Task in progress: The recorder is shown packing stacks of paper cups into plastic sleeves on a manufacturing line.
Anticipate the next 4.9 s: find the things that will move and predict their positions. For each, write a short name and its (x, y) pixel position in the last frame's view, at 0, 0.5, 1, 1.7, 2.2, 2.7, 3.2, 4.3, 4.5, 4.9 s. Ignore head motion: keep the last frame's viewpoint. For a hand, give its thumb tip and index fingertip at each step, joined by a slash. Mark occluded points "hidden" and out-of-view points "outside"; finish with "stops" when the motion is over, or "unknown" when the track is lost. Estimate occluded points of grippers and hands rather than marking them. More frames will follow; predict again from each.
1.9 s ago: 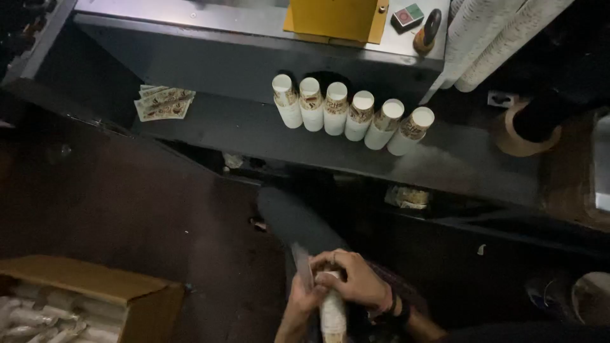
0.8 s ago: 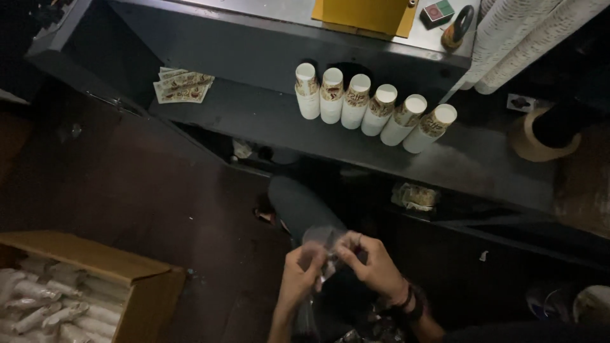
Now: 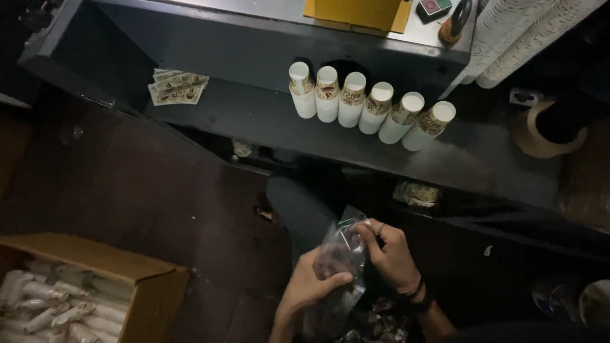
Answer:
short stack of paper cups: (430, 126) (430, 126) (430, 126) (430, 126) (430, 126) (420, 167) (344, 307) hidden hidden hidden
clear plastic sleeve: (340, 262) (346, 244) (319, 273) (340, 270) (390, 225) (409, 215) (341, 276) hidden hidden hidden
clear plastic sleeve: hidden hidden hidden hidden hidden hidden hidden (299, 257) (322, 251) (316, 258)
left hand: (350, 277)/(346, 250) (325, 265)/(329, 245) (341, 240)/(346, 236) (344, 254)/(348, 261) (390, 208)/(392, 208) (395, 181)/(398, 180) (354, 251)/(353, 250) (306, 262)/(290, 237) (335, 266)/(322, 233) (320, 249)/(327, 251)
right hand: (359, 227)/(351, 227) (384, 218)/(377, 223) (350, 234)/(337, 224) (351, 257)/(356, 268) (431, 203)/(424, 205) (419, 178)/(421, 153) (351, 285)/(354, 306) (300, 274)/(300, 259) (322, 256)/(322, 255) (327, 253)/(328, 236)

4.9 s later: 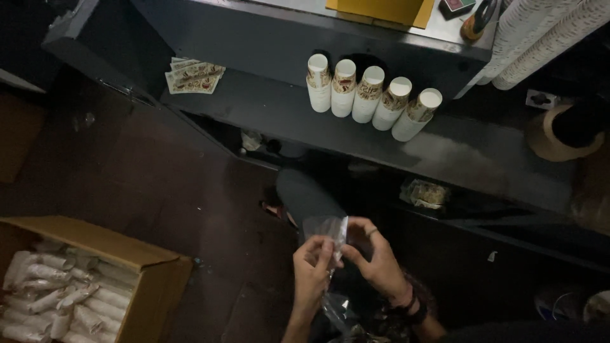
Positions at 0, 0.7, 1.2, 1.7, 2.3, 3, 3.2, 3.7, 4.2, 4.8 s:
short stack of paper cups: (417, 114) (417, 114) (417, 114) (417, 114) (417, 114) (415, 149) (397, 204) (343, 308) (331, 301) hidden
clear plastic sleeve: (328, 250) (326, 251) (337, 260) (343, 283) (370, 304) (396, 198) (389, 233) (332, 279) (322, 278) hidden
left hand: (331, 241)/(338, 244) (332, 246)/(338, 248) (325, 239)/(338, 254) (340, 250)/(347, 250) (364, 288)/(370, 286) (394, 161)/(396, 163) (378, 188)/(385, 193) (343, 262)/(343, 257) (330, 270)/(334, 255) (270, 247)/(249, 232)
right hand: (340, 245)/(342, 228) (353, 237)/(353, 243) (362, 240)/(355, 252) (358, 229)/(348, 238) (369, 301)/(374, 299) (424, 151)/(424, 135) (402, 183)/(403, 173) (341, 284)/(340, 298) (327, 278)/(321, 256) (322, 252)/(314, 242)

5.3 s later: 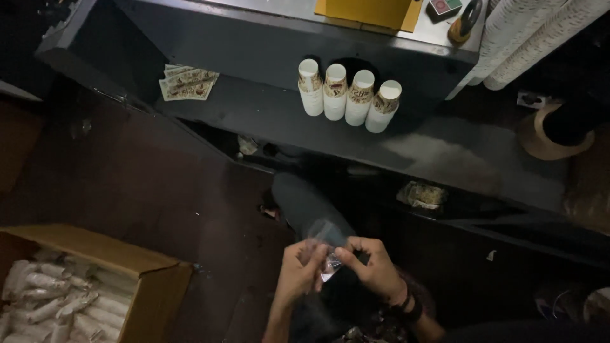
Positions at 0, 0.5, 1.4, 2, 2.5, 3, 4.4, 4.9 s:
clear plastic sleeve: (326, 252) (324, 283) (336, 260) (330, 281) (340, 300) (372, 143) hidden hidden
left hand: (324, 247)/(330, 253) (338, 258)/(342, 249) (340, 252)/(344, 249) (329, 262)/(337, 266) (347, 293)/(352, 294) (376, 130)/(381, 126) unknown
right hand: (337, 252)/(344, 264) (337, 255)/(322, 255) (349, 232)/(339, 235) (353, 238)/(341, 243) (350, 290)/(344, 289) (407, 100)/(407, 91) (348, 250)/(340, 237) (330, 269)/(325, 258)

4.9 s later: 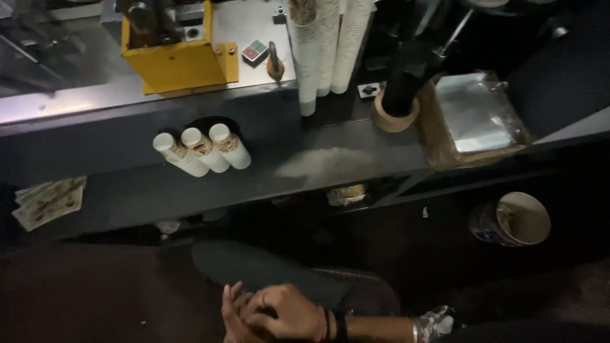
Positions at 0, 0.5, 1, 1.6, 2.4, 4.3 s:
short stack of paper cups: (230, 146) (230, 146) (230, 146) (230, 146) (231, 178) hidden
clear plastic sleeve: hidden (260, 314) (260, 302) (284, 329) (221, 180) hidden
left hand: (249, 307)/(226, 289) (247, 308)/(253, 311) (252, 291)/(262, 287) (284, 305)/(284, 310) (199, 181)/(208, 180) (212, 270)/(214, 268)
right hand: (250, 326)/(245, 316) (266, 297)/(272, 296) (266, 277)/(255, 276) (281, 310)/(292, 314) (225, 160)/(217, 153) outside

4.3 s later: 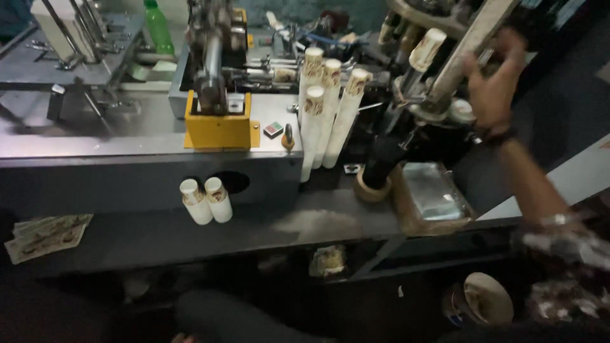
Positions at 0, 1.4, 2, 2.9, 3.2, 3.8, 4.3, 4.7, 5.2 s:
long stack of paper cups: (469, 52) outside (296, 259) (258, 298) (258, 324) (255, 325) (275, 333) (275, 310) (256, 300)
short stack of paper cups: hidden hidden hidden hidden (261, 210) (232, 215) stops
left hand: (197, 336)/(200, 333) (142, 313)/(155, 294) (290, 329)/(284, 286) (278, 317)/(252, 287) (275, 320)/(253, 291) (273, 319)/(252, 292) outside/(270, 317) outside/(275, 324) (255, 296)/(265, 282)
right hand: (467, 63)/(496, 47) (306, 314)/(293, 304) (309, 221)/(304, 213) (265, 289)/(265, 266) (256, 245)/(268, 217) (233, 227)/(244, 213) (280, 308)/(276, 291) (286, 314)/(283, 298) (279, 245)/(291, 225)

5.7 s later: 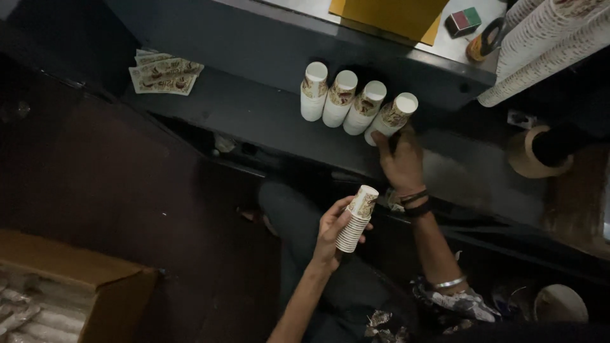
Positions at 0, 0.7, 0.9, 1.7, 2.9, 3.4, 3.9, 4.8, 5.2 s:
few nested paper cups: hidden (415, 148) (374, 226) hidden hidden hidden hidden hidden hidden
tall stack of paper cups: (548, 62) (548, 62) (548, 62) (548, 62) (528, 104) (509, 84) (500, 90) (532, 124) (484, 115)
left hand: (348, 211)/(359, 197) (350, 213)/(360, 205) (322, 201)/(348, 201) (332, 206)/(349, 194) (343, 203)/(357, 199) stops
right hand: (374, 134)/(391, 125) (405, 162)/(415, 136) (356, 237)/(370, 206) outside (436, 136)/(459, 102) (425, 126)/(449, 104) (427, 122)/(449, 96) (474, 148)/(505, 126) (441, 150)/(466, 124)

